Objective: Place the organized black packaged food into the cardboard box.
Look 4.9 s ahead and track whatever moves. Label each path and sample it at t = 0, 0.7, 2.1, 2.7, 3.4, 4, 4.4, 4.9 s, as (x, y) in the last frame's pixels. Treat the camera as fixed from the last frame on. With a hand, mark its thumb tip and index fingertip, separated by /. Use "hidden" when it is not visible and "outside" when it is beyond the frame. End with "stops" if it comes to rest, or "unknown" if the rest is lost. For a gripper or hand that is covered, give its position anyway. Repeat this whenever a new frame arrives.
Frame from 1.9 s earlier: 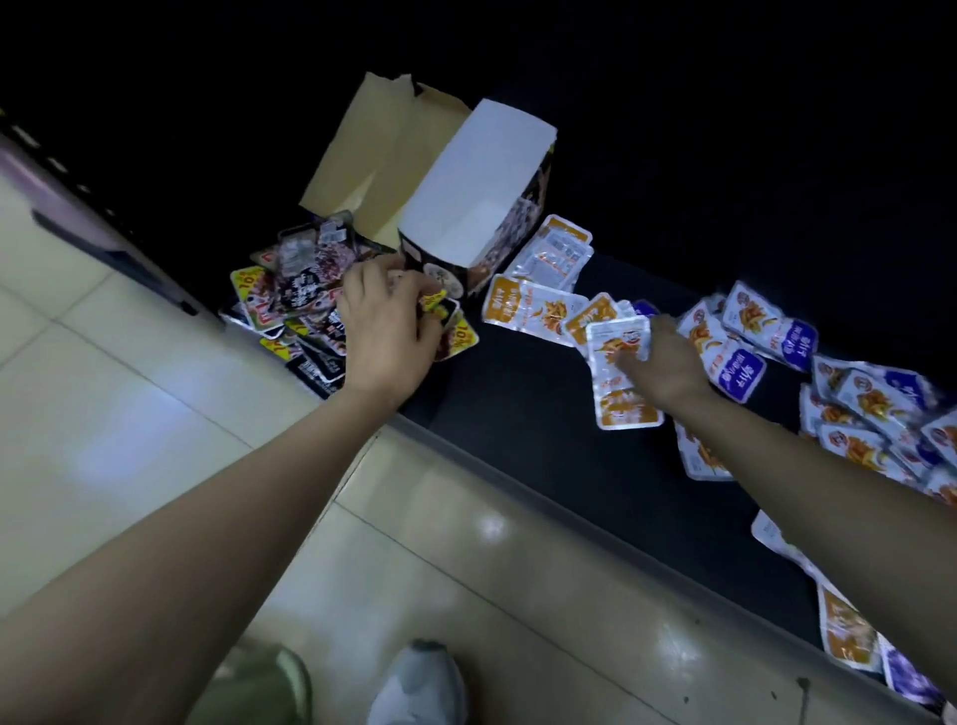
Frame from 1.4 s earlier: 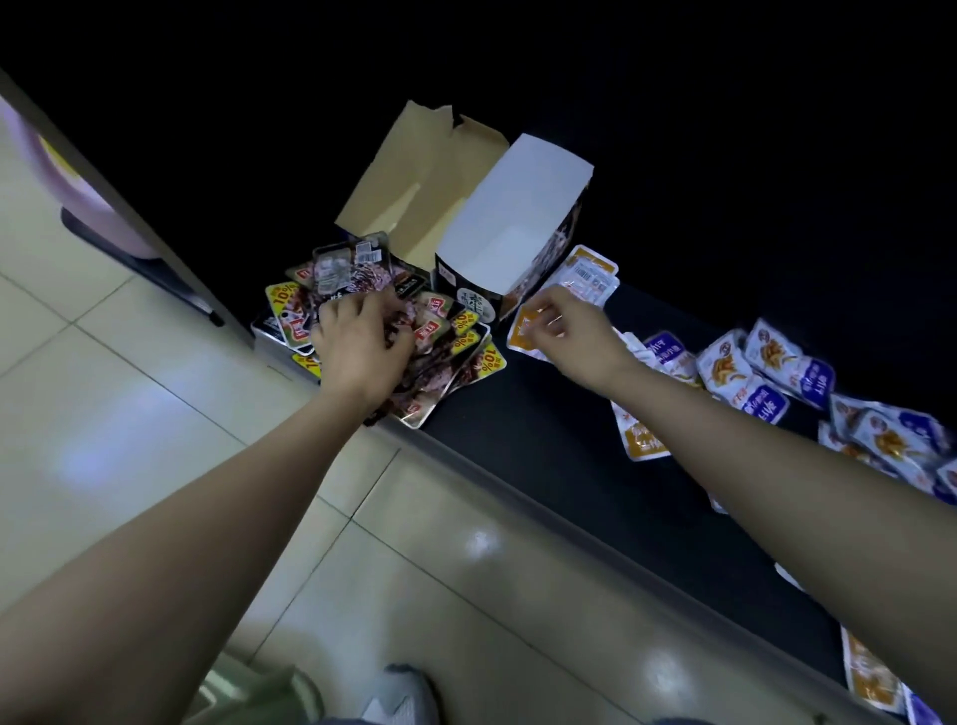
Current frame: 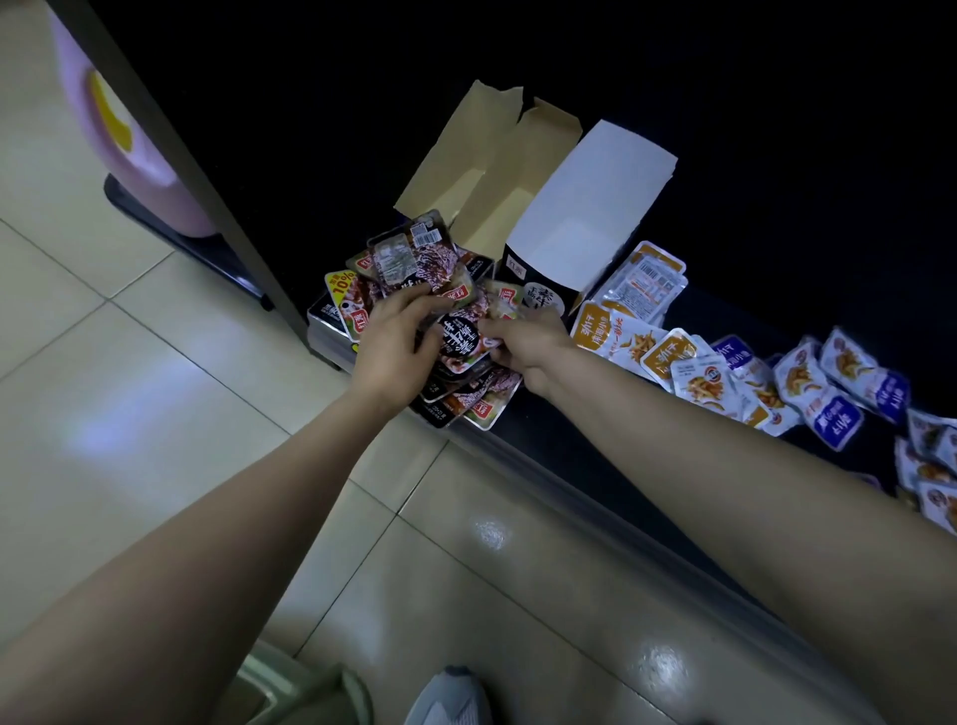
black display box with white interior: (588, 221) (588, 221) (588, 221) (601, 221) (619, 264) (622, 272) (635, 378) (643, 355)
first bunch of black snack packets: (471, 329) (566, 312) (617, 330) (696, 302) (755, 289) (800, 253) (708, 282) (650, 326)
left hand: (434, 324)/(447, 300) (445, 318)/(433, 299) (600, 331)/(591, 322) (567, 310)/(575, 257) (659, 352)/(652, 344) (571, 303)/(568, 273) (606, 345)/(590, 315) (601, 350)/(611, 281)
right hand: (476, 325)/(499, 321) (625, 308)/(628, 283) (677, 379)/(682, 339) (698, 328)/(696, 312) (747, 316)/(742, 311) (792, 288)/(799, 270) (713, 317)/(738, 282) (677, 350)/(684, 323)

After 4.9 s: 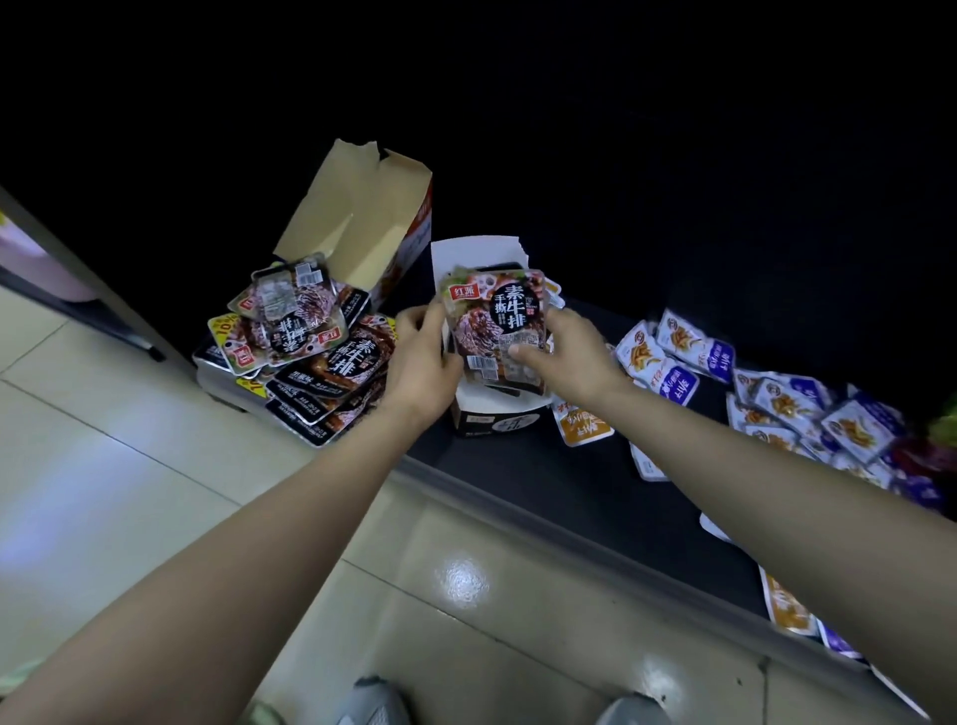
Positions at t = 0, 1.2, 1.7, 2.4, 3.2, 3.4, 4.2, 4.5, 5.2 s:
black display box with white interior: (493, 351) (491, 301) (491, 301) (491, 301) (491, 301) (494, 349) (486, 308) stops
second bunch of black snack packets: (341, 366) (341, 366) (314, 344) (334, 315) (502, 295) (487, 318) (460, 306) stops
left hand: (450, 350)/(450, 292) (322, 341)/(324, 329) (296, 368)/(298, 351) (270, 343)/(280, 355) (472, 347)/(454, 293) (471, 348)/(454, 286) (287, 366)/(286, 347) (272, 328)/(225, 330) (301, 334)/(263, 331)
right hand: (510, 341)/(518, 319) (394, 314)/(384, 298) (342, 340)/(379, 359) (360, 314)/(415, 289) (520, 310)/(553, 285) (500, 330)/(515, 301) (429, 383)/(420, 387) (330, 364)/(385, 338) (327, 317)/(365, 332)

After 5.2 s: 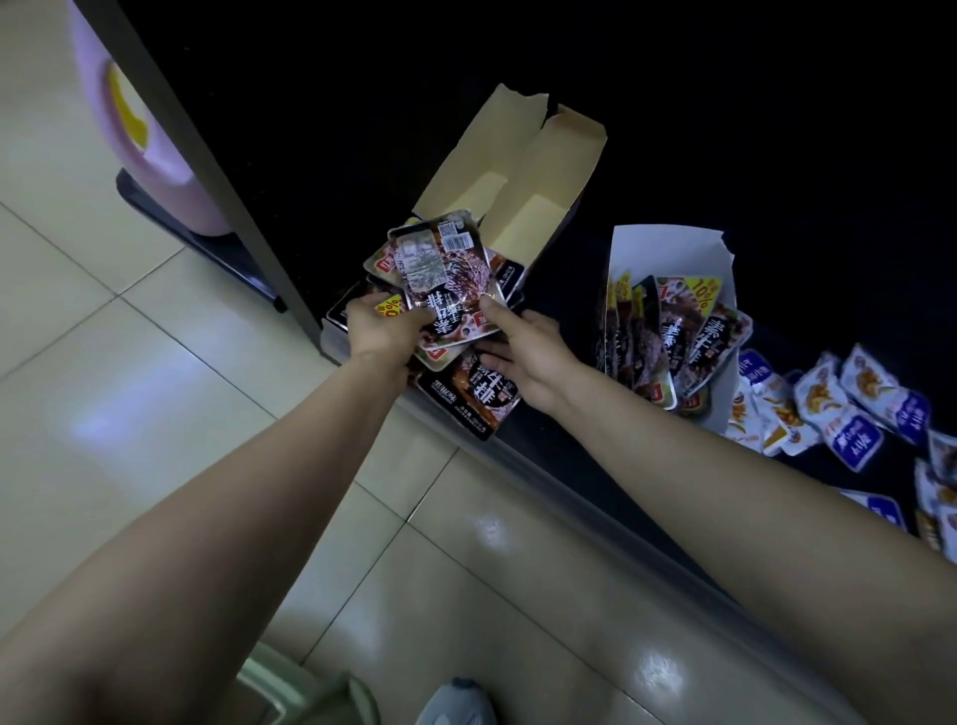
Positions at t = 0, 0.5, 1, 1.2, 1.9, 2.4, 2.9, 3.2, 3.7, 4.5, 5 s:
black display box with white interior: (667, 321) (667, 321) (657, 375) (656, 365) (663, 359) (662, 310) stops
third bunch of black snack packets: (446, 280) (543, 248) (711, 303) (680, 314) (676, 329) (699, 337) (699, 337) (699, 337) (699, 337) hidden hidden
fourth bunch of black snack packets: (363, 306) (363, 306) (363, 306) (363, 306) (363, 306) (435, 314) (445, 307) (470, 312) (522, 316) (818, 339) (818, 332)
left hand: (436, 309)/(393, 298) (521, 309)/(488, 284) (625, 371)/(599, 310) (617, 378)/(602, 308) (625, 362)/(600, 298) (411, 327)/(399, 308) (435, 315)/(381, 293) (438, 305)/(417, 314) (439, 279)/(429, 283) (644, 333)/(631, 276) (638, 348)/(626, 272)
right hand: (473, 298)/(499, 314) (575, 263)/(596, 250) (753, 302)/(787, 265) (711, 323)/(760, 254) (669, 326)/(747, 226) (488, 337)/(498, 315) (463, 317)/(480, 325) (454, 314)/(461, 315) (511, 302)/(524, 273) (706, 290)/(735, 261) (687, 305)/(761, 210)

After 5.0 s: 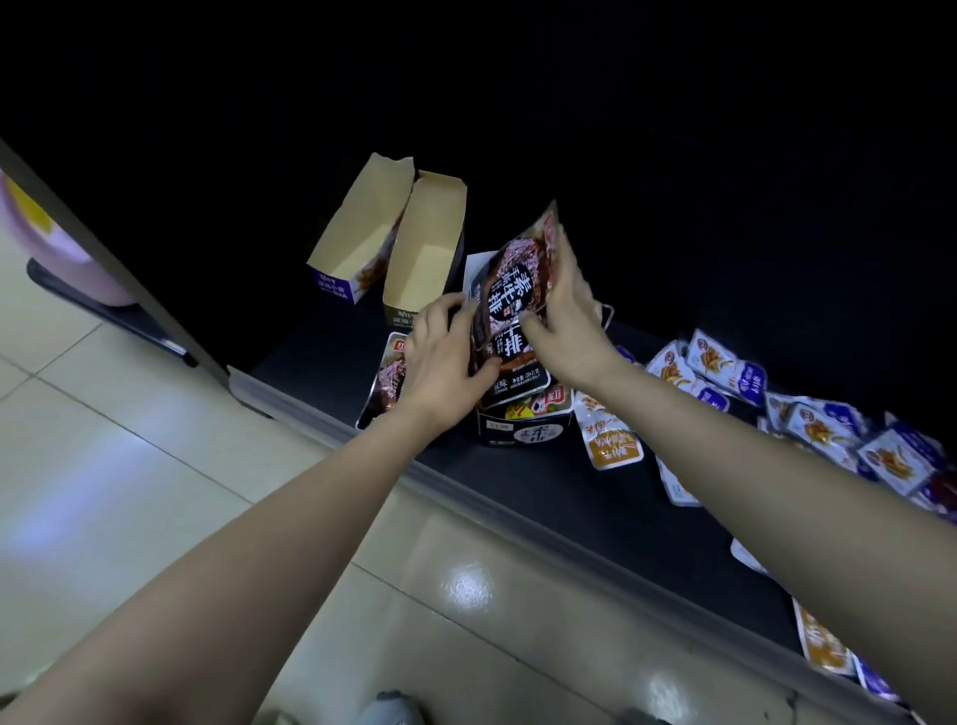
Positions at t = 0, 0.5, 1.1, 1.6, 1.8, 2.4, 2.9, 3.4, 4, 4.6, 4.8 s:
black display box with white interior: (523, 396) (523, 396) (523, 396) (523, 396) (523, 396) (516, 372) (510, 356) (519, 336) (498, 282) stops
tan cardboard box with orange print: (426, 248) (426, 248) (426, 248) (426, 248) (426, 248) (426, 248) (426, 248) (426, 248) (423, 244) (415, 308) (389, 307)
fourth bunch of black snack packets: (516, 306) (518, 311) (495, 237) stops
single black snack packet: (389, 381) (389, 381) (415, 385) (380, 336) (402, 277) (499, 320) (485, 316) (495, 313) hidden hidden hidden
left hand: (495, 353)/(477, 292) (489, 361)/(485, 340) (420, 413)/(364, 376) (350, 338)/(345, 341) (372, 302)/(367, 301) (474, 358)/(462, 329) (475, 369)/(467, 341) (472, 346)/(470, 315) (430, 348)/(414, 303) (393, 361)/(386, 349) (384, 359)/(372, 349)
right hand: (522, 312)/(560, 232) (542, 309)/(547, 278) (452, 385)/(444, 343) (450, 337)/(450, 303) (447, 295)/(491, 256) (511, 325)/(524, 264) (504, 336)/(507, 243) (533, 324)/(610, 237) (516, 326)/(539, 315) (507, 362)/(528, 330) (472, 365)/(478, 370)

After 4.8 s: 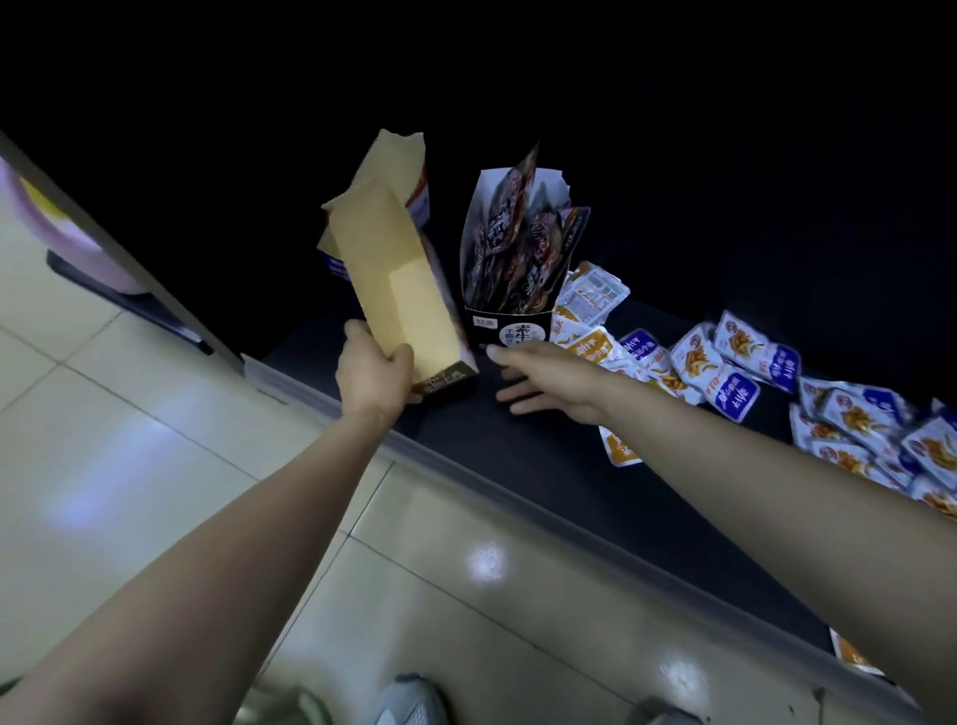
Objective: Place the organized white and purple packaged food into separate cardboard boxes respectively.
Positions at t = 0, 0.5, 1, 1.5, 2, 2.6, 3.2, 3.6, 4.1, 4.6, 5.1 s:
tan cardboard box with orange print: (399, 292) (491, 394) (598, 433) (583, 419) (567, 418) (612, 454) (603, 425) (606, 416) (592, 409) (569, 399) (575, 406)
bunch of white and orange snack packets: (619, 441) (619, 441) (619, 441) (627, 417) (637, 413) (633, 380) (594, 408) (621, 446) (621, 441) (622, 430) (622, 430)
single white and orange snack packet: (601, 351) (601, 351) (601, 351) (601, 351) (601, 351) (601, 351) (601, 351) (601, 351) (601, 351) (585, 337) (644, 294)
left hand: (396, 346)/(383, 336) (469, 397)/(458, 432) (537, 383)/(509, 408) (551, 373)/(536, 324) (510, 374)/(503, 345) (543, 363)/(523, 349) (553, 374)/(544, 325) (552, 394)/(574, 386) (592, 423)/(567, 373) (528, 421)/(521, 365) (518, 413)/(529, 364)
right hand: (486, 351)/(493, 356) (524, 414)/(502, 372) (618, 428)/(600, 401) (610, 394)/(631, 352) (614, 406)/(628, 389) (618, 384)/(623, 344) (579, 400)/(573, 384) (605, 425)/(592, 398) (622, 368)/(594, 354) (581, 348)/(612, 321) (681, 295)/(673, 300)

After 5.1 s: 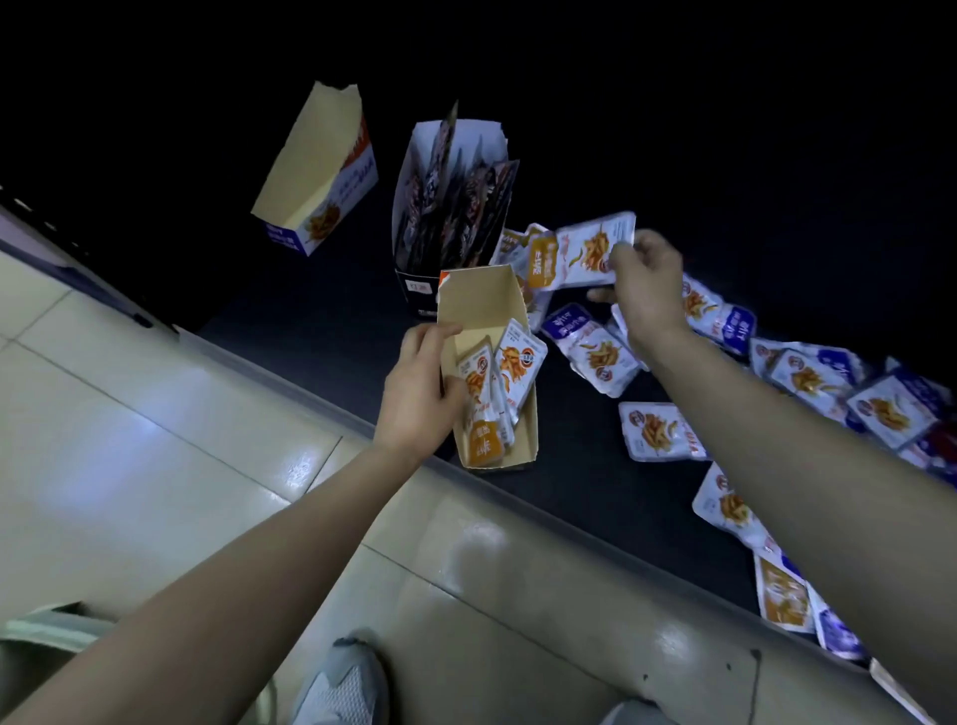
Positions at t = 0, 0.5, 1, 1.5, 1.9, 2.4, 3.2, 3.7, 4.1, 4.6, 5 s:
tan cardboard box with orange print: (489, 368) (500, 363) (461, 359) (457, 358) (476, 361) (471, 364) (504, 369) stops
single white and orange snack packet: (580, 251) (500, 382) (445, 375) (433, 357) (453, 356) (452, 358) (480, 366) (484, 368) (484, 374) hidden hidden
small bunch of white and orange snack packets: (516, 254) (516, 254) (516, 254) (522, 260) (547, 283) (555, 289) (591, 377) (601, 395) (567, 323) (518, 400) (524, 398)
white and orange snack packet: hidden hidden hidden hidden hidden hidden hidden (634, 463) (634, 463) (634, 463) (637, 442)
left hand: (447, 378)/(459, 327) (459, 352)/(467, 310) (415, 355)/(413, 297) (420, 347)/(411, 292) (440, 342)/(422, 292) (425, 344)/(427, 314) (478, 337)/(466, 320) (486, 354)/(472, 319) (456, 334)/(449, 306) (532, 395)/(523, 335) (545, 421)/(522, 349)
right hand: (616, 250)/(606, 256) (528, 339)/(537, 349) (558, 293)/(546, 279) (501, 326)/(513, 291) (510, 318)/(504, 274) (504, 324)/(498, 280) (560, 371)/(605, 310) (583, 389)/(598, 378) (581, 290)/(593, 255) (604, 315)/(592, 296) (609, 426)/(628, 369)

